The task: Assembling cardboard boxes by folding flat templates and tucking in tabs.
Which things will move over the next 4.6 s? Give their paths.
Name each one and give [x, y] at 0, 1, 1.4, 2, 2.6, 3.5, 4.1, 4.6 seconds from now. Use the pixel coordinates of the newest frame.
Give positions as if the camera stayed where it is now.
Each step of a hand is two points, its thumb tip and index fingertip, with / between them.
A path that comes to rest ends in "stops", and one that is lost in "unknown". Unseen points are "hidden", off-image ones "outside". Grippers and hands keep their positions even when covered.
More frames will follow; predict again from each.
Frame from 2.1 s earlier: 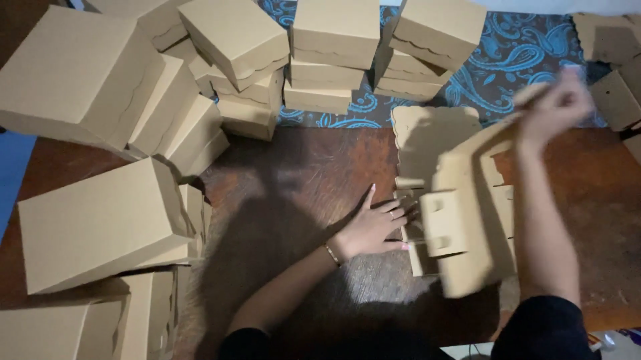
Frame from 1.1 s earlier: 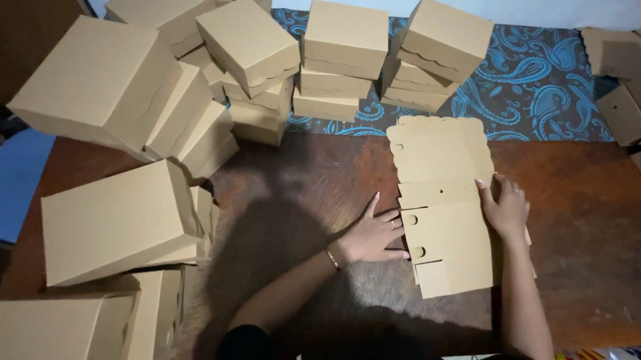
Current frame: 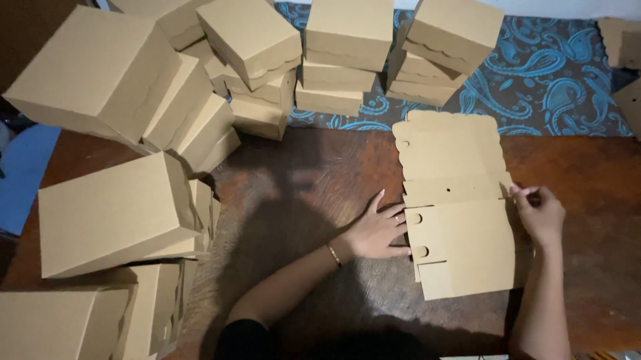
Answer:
scalloped cardboard box template: [459, 205] [474, 207] [433, 215] [365, 228] [348, 233] [360, 229] stops
left hand: [413, 252]/[420, 221] [411, 251]/[420, 224] [399, 209]/[401, 202] [334, 211]/[318, 179] [317, 167]/[314, 173] [375, 219]/[364, 180] [370, 212]/[367, 192] [357, 196]/[347, 165]
right hand: [515, 187]/[522, 199] [550, 204]/[577, 178] unknown

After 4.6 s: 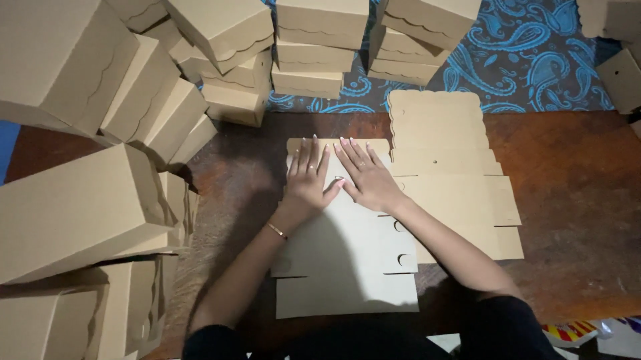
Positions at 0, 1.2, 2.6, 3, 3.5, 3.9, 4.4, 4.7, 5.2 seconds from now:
scalloped cardboard box template: [343, 218] [342, 216] [342, 213] [341, 214] [339, 208] [339, 207] [347, 205] [343, 203] [335, 180]
left hand: [340, 183]/[328, 151] [334, 183]/[326, 152] [333, 183]/[323, 148] [335, 182]/[329, 145] [336, 184]/[335, 149] [325, 195]/[322, 166] [311, 285]/[307, 209] [303, 285]/[301, 217] [286, 191]/[277, 188]
right hand: [340, 184]/[336, 150] [338, 178]/[336, 147] [343, 288]/[316, 277] [334, 319]/[310, 305] [352, 262]/[327, 240] [333, 279]/[324, 235] [389, 273]/[382, 233] [419, 244]/[416, 247] [400, 160]/[413, 134]

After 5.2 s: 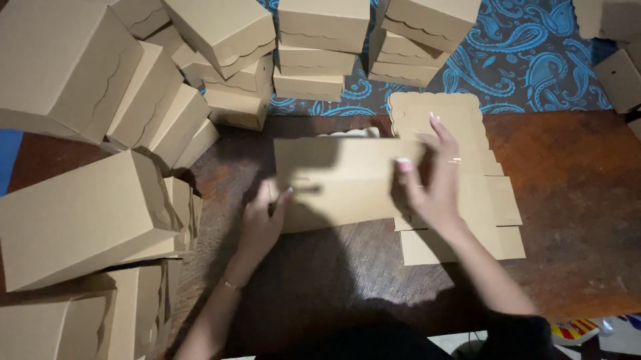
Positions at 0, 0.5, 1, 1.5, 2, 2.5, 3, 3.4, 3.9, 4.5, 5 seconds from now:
scalloped cardboard box template: [339, 183] [329, 194] [326, 189] [326, 189] [328, 191] [329, 189] [334, 219] [340, 220] [330, 212] stops
left hand: [290, 194]/[280, 191] [287, 197]/[265, 169] [326, 210]/[325, 178] [337, 223]/[325, 178] [293, 179]/[271, 155] [264, 168]/[252, 152] [267, 183]/[302, 184] [323, 241]/[314, 191] [308, 230]/[325, 214] [288, 189]/[290, 183] [300, 198]/[291, 167]
right hand: [403, 163]/[416, 136] [327, 213]/[338, 169] [336, 198]/[335, 165] [334, 200]/[335, 165] [378, 161]/[383, 147] [382, 159]/[384, 147] [395, 152]/[398, 139] [368, 168]/[380, 146] [381, 159]/[380, 146] [385, 182]/[357, 181] [386, 181]/[357, 179]

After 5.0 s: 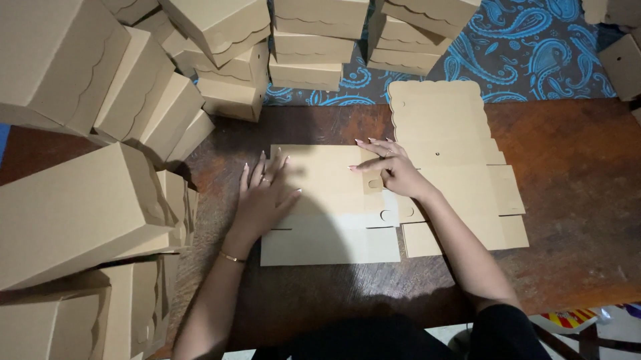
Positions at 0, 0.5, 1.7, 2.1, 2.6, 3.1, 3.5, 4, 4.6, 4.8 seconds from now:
scalloped cardboard box template: [329, 203] [347, 217] [347, 192] [351, 203] [338, 211] [326, 216] [323, 217] [322, 217] [332, 194] [338, 183]
left hand: [298, 190]/[288, 158] [281, 176]/[280, 158] [359, 76]/[364, 69] [361, 95]/[363, 106] [356, 132]/[355, 111] [352, 140]/[322, 102] [351, 143]/[322, 105] [356, 148]/[337, 102] [324, 125]/[297, 83] [297, 115]/[266, 79]
right hand: [387, 172]/[357, 170] [370, 155]/[372, 150] [380, 122]/[378, 108] [390, 123]/[392, 121] [377, 125]/[375, 127] [371, 133]/[369, 130] [366, 137]/[363, 133] [356, 138]/[361, 101] [381, 120]/[375, 93] [416, 105]/[397, 82]

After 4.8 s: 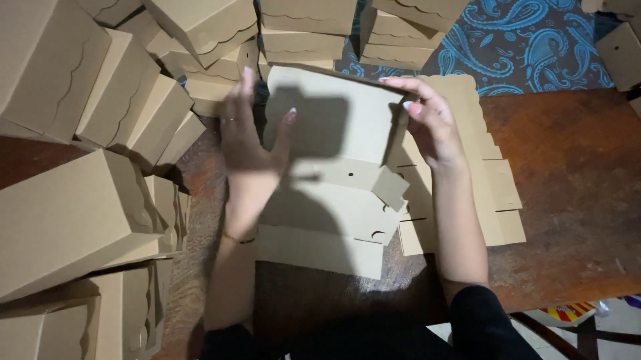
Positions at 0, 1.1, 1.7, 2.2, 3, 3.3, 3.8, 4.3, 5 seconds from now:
scalloped cardboard box template: [330, 182] [334, 210] [334, 213] [335, 214] [339, 216] [332, 216] [333, 219] [339, 217] [338, 219]
left hand: [286, 114]/[253, 77] [340, 163]/[355, 136] [326, 145]/[323, 152] [325, 143]/[326, 151] [331, 152]/[333, 157] [324, 143]/[316, 146] [333, 149]/[328, 148] [346, 151]/[346, 155] [349, 160]/[336, 167]
right hand: [408, 101]/[389, 77] [405, 118]/[391, 117] [372, 142]/[360, 138] [369, 137]/[390, 109] [381, 141]/[381, 128] [368, 137]/[367, 132] [361, 147]/[386, 135] [368, 155]/[350, 166] [363, 161]/[342, 151]

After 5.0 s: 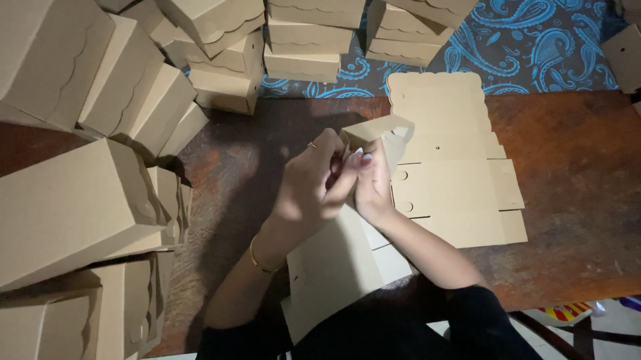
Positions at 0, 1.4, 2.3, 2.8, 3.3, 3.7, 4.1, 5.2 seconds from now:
scalloped cardboard box template: [343, 215] [338, 210] [329, 193] [322, 198] [315, 210] [316, 192] [316, 196] [321, 172]
left hand: [356, 155]/[343, 163] [355, 139]/[323, 148] [319, 159]/[293, 122] [352, 170]/[343, 152] [346, 171]/[338, 135] [351, 160]/[349, 133] [355, 184]/[357, 132] [353, 191]/[355, 186]
right hand: [369, 157]/[347, 147] [353, 140]/[353, 142] [436, 106]/[423, 112] [371, 171]/[373, 171] [361, 196]/[369, 183] [394, 194]/[397, 202] [385, 187]/[381, 187] [376, 185]/[374, 190]

